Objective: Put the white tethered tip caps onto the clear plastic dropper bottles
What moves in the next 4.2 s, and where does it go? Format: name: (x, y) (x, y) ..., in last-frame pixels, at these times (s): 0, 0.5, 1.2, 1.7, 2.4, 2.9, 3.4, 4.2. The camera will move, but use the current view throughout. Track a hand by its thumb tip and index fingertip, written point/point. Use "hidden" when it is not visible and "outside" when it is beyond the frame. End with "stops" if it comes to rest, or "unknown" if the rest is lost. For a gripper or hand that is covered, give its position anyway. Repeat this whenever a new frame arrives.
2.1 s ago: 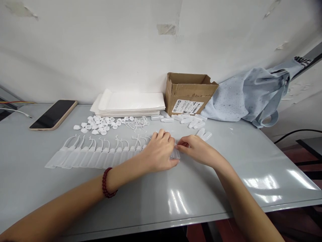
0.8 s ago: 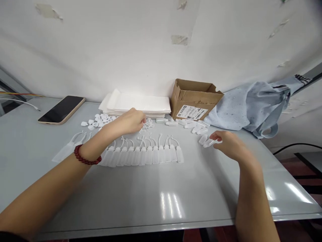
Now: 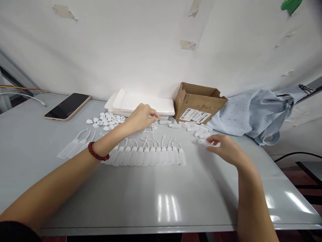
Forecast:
clear plastic dropper bottle: (204, 142) (194, 136) (175, 136) (140, 126) (147, 143) (148, 143) (144, 148) (145, 146)
white tethered tip cap: (157, 120) (149, 103) (147, 98) (145, 107) (147, 144) (145, 142) (144, 141) (151, 140)
left hand: (155, 117)/(158, 120) (149, 101)/(152, 103) (148, 97)/(151, 99) (145, 106)/(147, 107) (144, 149)/(150, 146) (141, 143)/(144, 144) (141, 143)/(144, 144) (140, 152)/(151, 150)
right hand: (208, 146)/(206, 143) (192, 138)/(194, 137) (175, 138)/(176, 136) (146, 132)/(146, 126) (154, 144)/(148, 141) (152, 148)/(148, 144) (148, 154)/(147, 153) (151, 153)/(151, 137)

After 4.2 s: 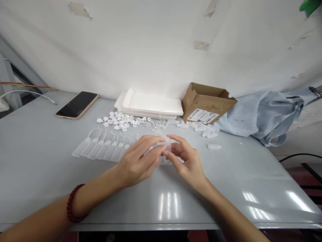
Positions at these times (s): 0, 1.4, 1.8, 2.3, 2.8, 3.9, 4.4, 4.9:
clear plastic dropper bottle: (168, 147) (136, 190) (135, 185) (134, 184) (128, 183) (129, 183) (128, 182) (130, 184)
white tethered tip cap: (167, 140) (140, 176) (138, 171) (138, 171) (131, 169) (136, 170) stops
left hand: (156, 151)/(169, 150) (135, 197)/(142, 177) (135, 192)/(139, 173) (133, 190)/(138, 173) (128, 188)/(131, 172) (126, 192)/(136, 173) (121, 189)/(136, 175) (116, 186)/(134, 179)
right hand: (166, 152)/(166, 137) (187, 139)/(182, 139) (185, 140)/(181, 141) (191, 136)/(187, 137) (193, 135)/(189, 136) stops

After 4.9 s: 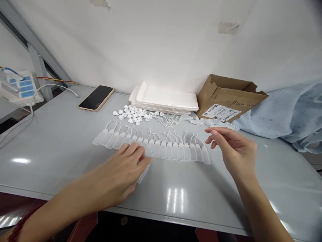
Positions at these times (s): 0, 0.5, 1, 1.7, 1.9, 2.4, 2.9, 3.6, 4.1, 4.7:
clear plastic dropper bottle: (143, 175) (144, 176) (134, 172) (135, 174) stops
white tethered tip cap: (149, 163) (149, 165) (141, 161) (140, 163) stops
clear plastic dropper bottle: (197, 122) (197, 122) (197, 122) (197, 122) (197, 122) (197, 122) (197, 122) (197, 122) (184, 127) (174, 144)
white tethered tip cap: hidden hidden hidden hidden hidden hidden hidden (158, 115) (161, 125) (169, 139)
left hand: (130, 175)/(146, 170) (136, 176)/(148, 172) (128, 172)/(140, 165) (128, 178)/(137, 170) (129, 179)/(139, 169) (143, 144)/(143, 138) (154, 113)/(155, 117) (157, 114)/(158, 118) (162, 120)/(161, 121) (169, 137)/(170, 139)
right hand: (213, 132)/(208, 133) (212, 132)/(208, 133) (211, 132)/(207, 133) (211, 131)/(207, 133) (212, 131)/(208, 133) (216, 130)/(213, 130) (214, 131)/(210, 126) (197, 124)/(191, 121) (190, 132)/(190, 122) (176, 149)/(173, 141)

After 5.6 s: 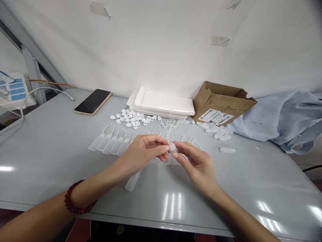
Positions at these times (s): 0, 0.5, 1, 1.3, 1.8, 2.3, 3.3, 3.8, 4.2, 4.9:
clear plastic dropper bottle: (173, 149) (176, 158) (148, 180) (140, 183) stops
white tethered tip cap: (172, 146) (175, 146) (153, 167) (147, 169) stops
clear plastic dropper bottle: (227, 150) (227, 150) (227, 150) (227, 150) (227, 150) (227, 150) (228, 149) (228, 149) (224, 145) (176, 159)
white tethered tip cap: hidden hidden hidden hidden hidden hidden hidden hidden (160, 119) (171, 147)
left hand: (171, 147)/(171, 149) (176, 168)/(177, 147) (141, 185)/(152, 176) (133, 187)/(145, 177) (133, 186)/(143, 178) (134, 186)/(145, 176) (154, 123)/(157, 125) (153, 126)/(155, 130) (158, 119)/(157, 122) (171, 142)/(174, 144)
right hand: (175, 155)/(171, 144) (177, 151)/(170, 147) (158, 178)/(153, 178) (157, 180)/(153, 185) (157, 180)/(154, 188) (156, 180)/(153, 185) (218, 136)/(211, 135) (233, 153)/(224, 146) (226, 148)/(221, 145) (176, 166)/(176, 147)

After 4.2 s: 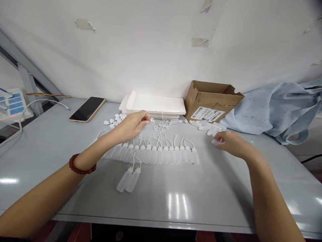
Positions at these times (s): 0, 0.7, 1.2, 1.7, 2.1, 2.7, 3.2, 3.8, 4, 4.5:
clear plastic dropper bottle: (217, 141) (163, 157) (163, 158) (169, 152) (167, 152) (169, 155) (164, 160) (166, 164) (162, 175) (153, 193)
white tethered tip cap: (150, 121) (159, 146) (161, 149) (160, 151) (159, 150) (161, 154) (165, 155) (169, 152) (165, 162) (157, 178)
left hand: (148, 120)/(148, 124) (158, 142)/(161, 143) (160, 146)/(163, 148) (160, 144)/(161, 150) (160, 143)/(160, 148) (166, 154)/(165, 153) (169, 159)/(169, 153) (169, 178)/(170, 152) (165, 183)/(166, 158) (155, 197)/(157, 173)
right hand: (219, 144)/(214, 142) (166, 165)/(164, 147) (165, 167)/(161, 148) (171, 152)/(170, 149) (171, 152)/(171, 150) (169, 156)/(171, 156) (162, 170)/(165, 147) (169, 159)/(162, 150) (166, 168)/(157, 161) (159, 185)/(146, 178)

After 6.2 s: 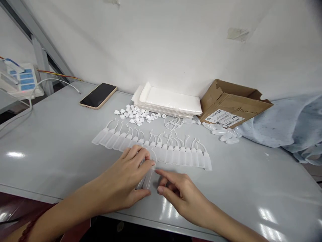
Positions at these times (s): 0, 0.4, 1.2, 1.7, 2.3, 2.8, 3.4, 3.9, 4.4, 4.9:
clear plastic dropper bottle: (189, 122) (189, 122) (189, 122) (189, 122) (189, 122) (189, 122) (189, 122) (188, 121) (188, 141) (187, 150)
white tethered tip cap: hidden hidden hidden hidden hidden (155, 123) (160, 126) (164, 127) (172, 135) (178, 143)
left hand: (148, 185)/(153, 171) (147, 188)/(153, 169) (152, 135)/(152, 139) (156, 138)/(152, 140) (154, 135)/(152, 137) (155, 125)/(154, 129) (162, 127)/(160, 126) (165, 130)/(166, 129) (173, 135)/(172, 131) (179, 144)/(178, 143)
right hand: (159, 189)/(150, 172) (159, 188)/(150, 171) (171, 177)/(160, 175) (185, 166)/(174, 166) (193, 156)/(183, 157) (225, 135)/(218, 131) (212, 131)/(205, 125) (194, 124)/(186, 122) (191, 145)/(198, 147) (186, 155)/(192, 154)

